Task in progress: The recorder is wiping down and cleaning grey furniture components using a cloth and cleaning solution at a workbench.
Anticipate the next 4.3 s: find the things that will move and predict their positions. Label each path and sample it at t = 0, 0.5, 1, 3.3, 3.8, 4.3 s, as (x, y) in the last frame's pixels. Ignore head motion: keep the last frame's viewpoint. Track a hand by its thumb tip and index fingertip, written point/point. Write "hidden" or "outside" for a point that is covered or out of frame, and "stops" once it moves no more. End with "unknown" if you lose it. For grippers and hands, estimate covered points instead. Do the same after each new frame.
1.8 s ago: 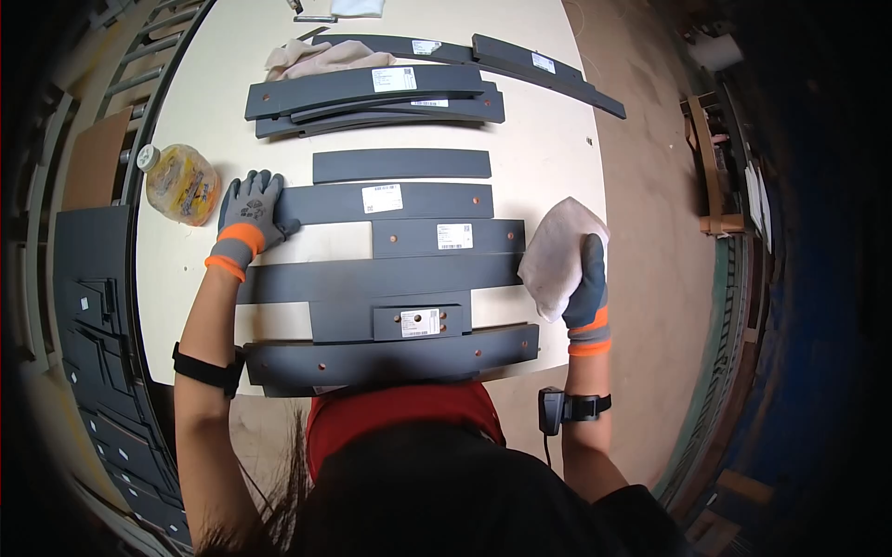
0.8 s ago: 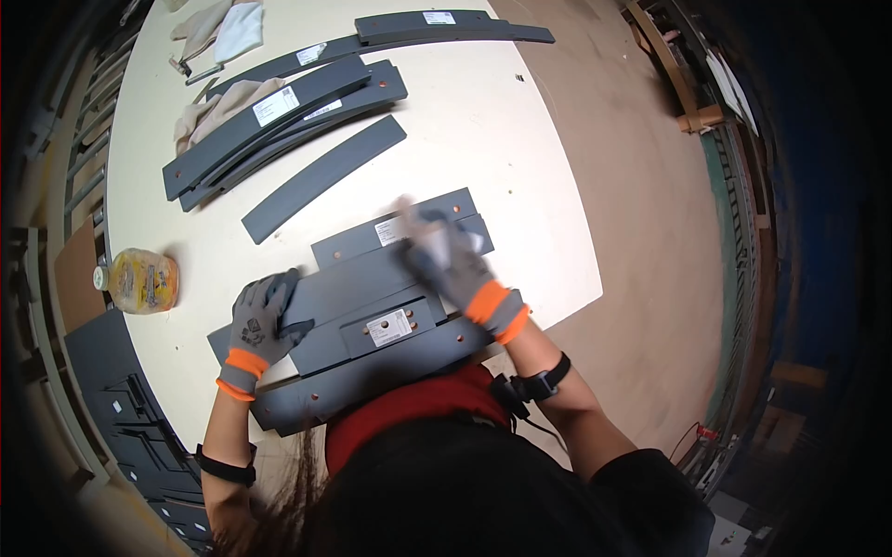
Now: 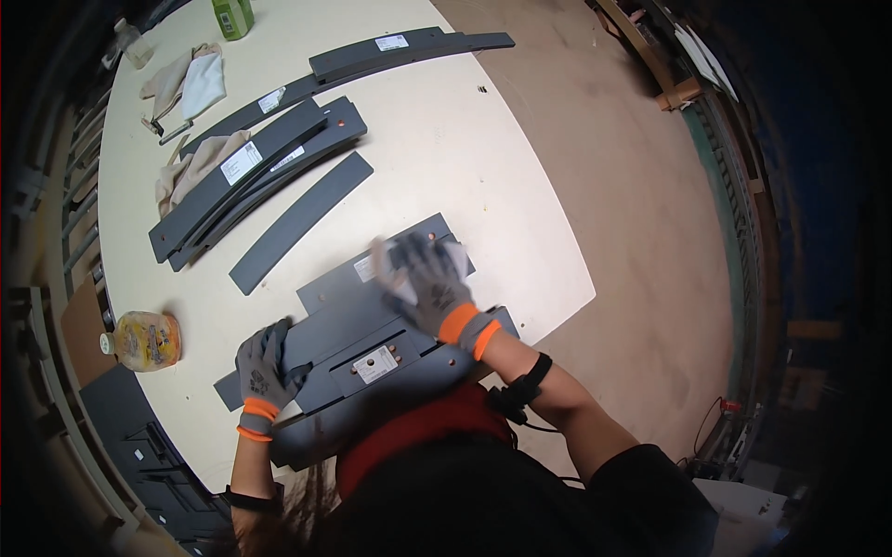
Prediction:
beige wiping cloth: (400, 269) (373, 274) (377, 271) (310, 410) (379, 315) (397, 311)
long grey panel with label and two holes: (360, 313) (346, 319) (344, 310) (308, 392) (334, 370) (365, 356)
left hand: (306, 370)/(281, 320) (317, 364)/(289, 318) (318, 358)/(285, 319) (229, 465)/(240, 392) (263, 446)/(268, 402) (301, 462)/(301, 418)
right hand: (389, 304)/(394, 256) (371, 312)/(371, 260) (382, 310)/(376, 257) (344, 438)/(289, 412) (394, 350)/(372, 304) (404, 352)/(390, 304)

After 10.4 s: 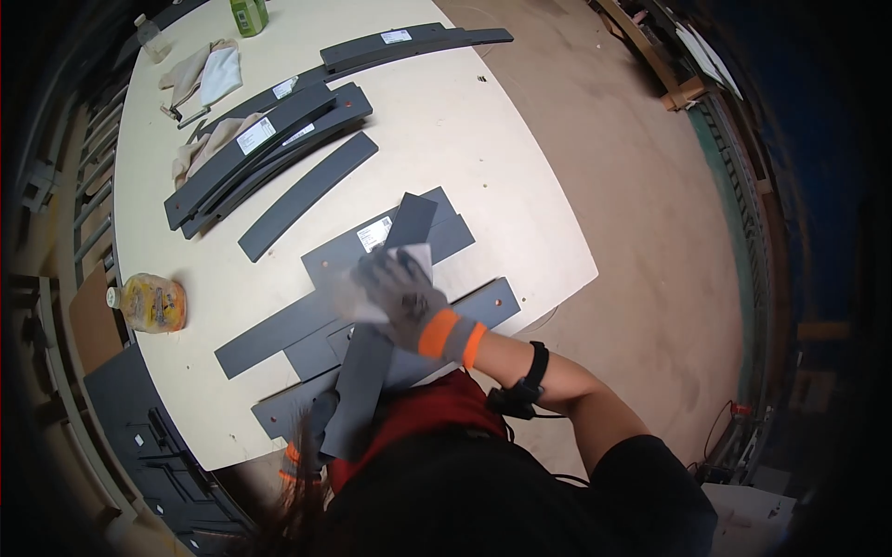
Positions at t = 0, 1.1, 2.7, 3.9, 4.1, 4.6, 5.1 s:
beige wiping cloth: (369, 285) (362, 417) (515, 250) (379, 299) (432, 228) (407, 269) (376, 293)
long grey panel with label and two holes: (374, 327) (342, 213) (289, 195) stops
shorter grey panel with label: (374, 234) (374, 234) (384, 276) (389, 274) stops
left hand: (341, 425)/(333, 393) (315, 332)/(311, 291) (362, 332)/(359, 299) (372, 331)/(346, 290) stops
right hand: (372, 314)/(363, 270) (388, 421)/(379, 414) (554, 228)/(514, 226) (381, 328)/(372, 279) (418, 258)/(430, 214) (406, 309)/(406, 265) (380, 320)/(369, 279)

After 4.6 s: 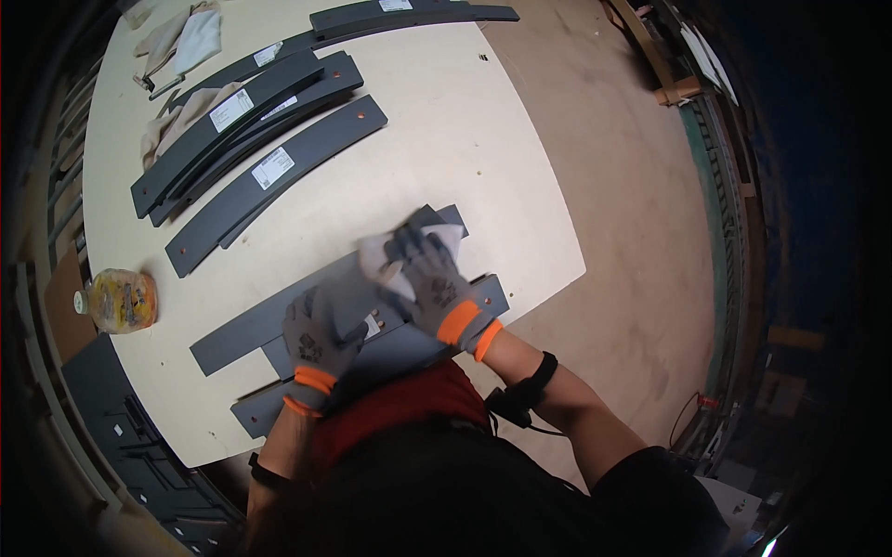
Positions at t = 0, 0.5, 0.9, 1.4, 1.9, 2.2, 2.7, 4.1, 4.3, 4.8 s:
beige wiping cloth: (393, 259) (359, 286) (440, 173) (490, 242) (444, 297) (423, 313) (361, 351) (249, 290) (243, 282) (237, 339)
shorter grey panel with label: (374, 269) (375, 266) (377, 272) (314, 372) (236, 404) (262, 445) (314, 425) (328, 372) (323, 377) (319, 368)
left hand: (353, 326)/(329, 282) (356, 328)/(329, 284) (356, 329)/(326, 279) (234, 372)/(116, 294) (145, 372)/(198, 259) (251, 410)/(182, 327) (322, 380)/(271, 325) (340, 369)/(330, 322) (356, 381)/(333, 343) (298, 351)/(306, 305)
right hand: (391, 302)/(391, 255) (363, 314)/(352, 270) (433, 182)/(443, 170) (501, 303)/(469, 237) (477, 316)/(437, 279) (432, 367)/(408, 316) (380, 385)/(351, 360) (298, 323)/(270, 255) (298, 333)/(256, 271) (302, 386)/(256, 340)

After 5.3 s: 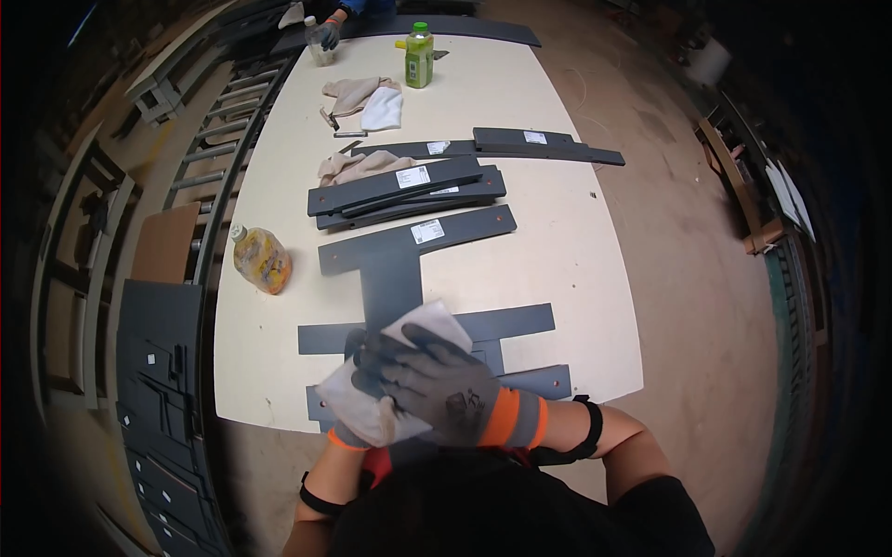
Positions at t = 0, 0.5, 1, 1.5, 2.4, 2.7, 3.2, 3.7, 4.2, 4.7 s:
beige wiping cloth: (376, 384) (373, 343) (381, 328) (401, 298) (449, 326) (417, 344) (422, 302) (481, 351) (463, 346) (427, 316)
shorter grey panel with label: (400, 348) (409, 367) (399, 375) (403, 367) (345, 310) (369, 297) (393, 317) (328, 291) (340, 299) (344, 290)
left hand: (388, 381)/(384, 337) (390, 372)/(397, 333) (384, 367)/(414, 345) (372, 359)/(427, 350) (293, 280)/(355, 266) (347, 297)/(369, 282) (370, 302)/(365, 273) (293, 272)/(326, 247) (330, 299)/(316, 252) (347, 295)/(311, 264)
right hand: (405, 412)/(379, 378) (412, 398)/(387, 354) (420, 376)/(387, 336) (427, 349)/(401, 287) (461, 353)/(444, 321) (420, 352)/(414, 327) (422, 333)/(415, 303) (468, 359)/(461, 338) (447, 361)/(442, 333) (422, 337)/(425, 309)

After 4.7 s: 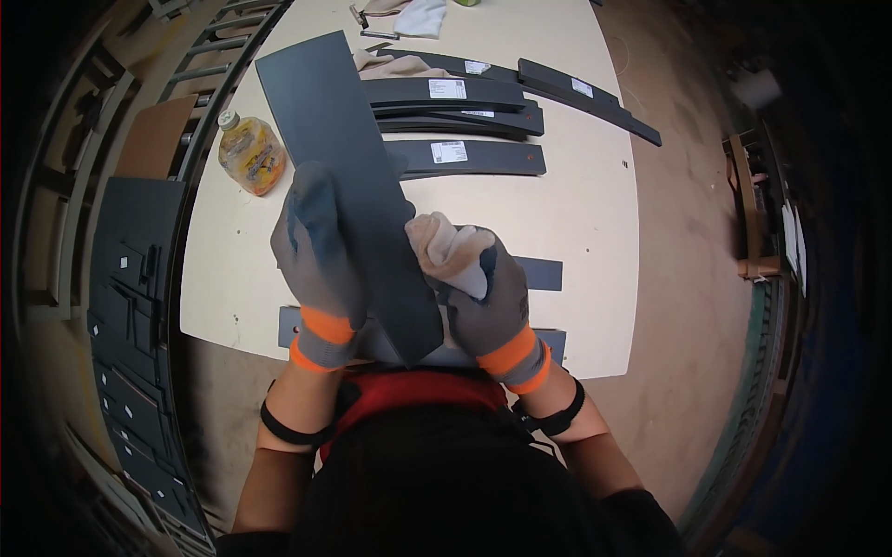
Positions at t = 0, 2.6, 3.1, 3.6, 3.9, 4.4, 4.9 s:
beige wiping cloth: (450, 251) (529, 269) (439, 317) (472, 274) (477, 279) (486, 248) (489, 239)
shorter grey panel with label: (354, 199) (481, 315) (459, 287) (456, 294) stops
left hand: (356, 206)/(319, 160) (438, 348)/(454, 308) (448, 340)/(455, 322) (446, 339)/(444, 332) (440, 344)/(436, 336) (442, 344)/(442, 332) (443, 342)/(441, 340)
right hand: (438, 275)/(449, 241) (527, 250)/(522, 252) (454, 327)/(454, 307) (478, 289)/(484, 269) (484, 289)/(484, 271) (494, 262)/(494, 255) (495, 257)/(498, 244)

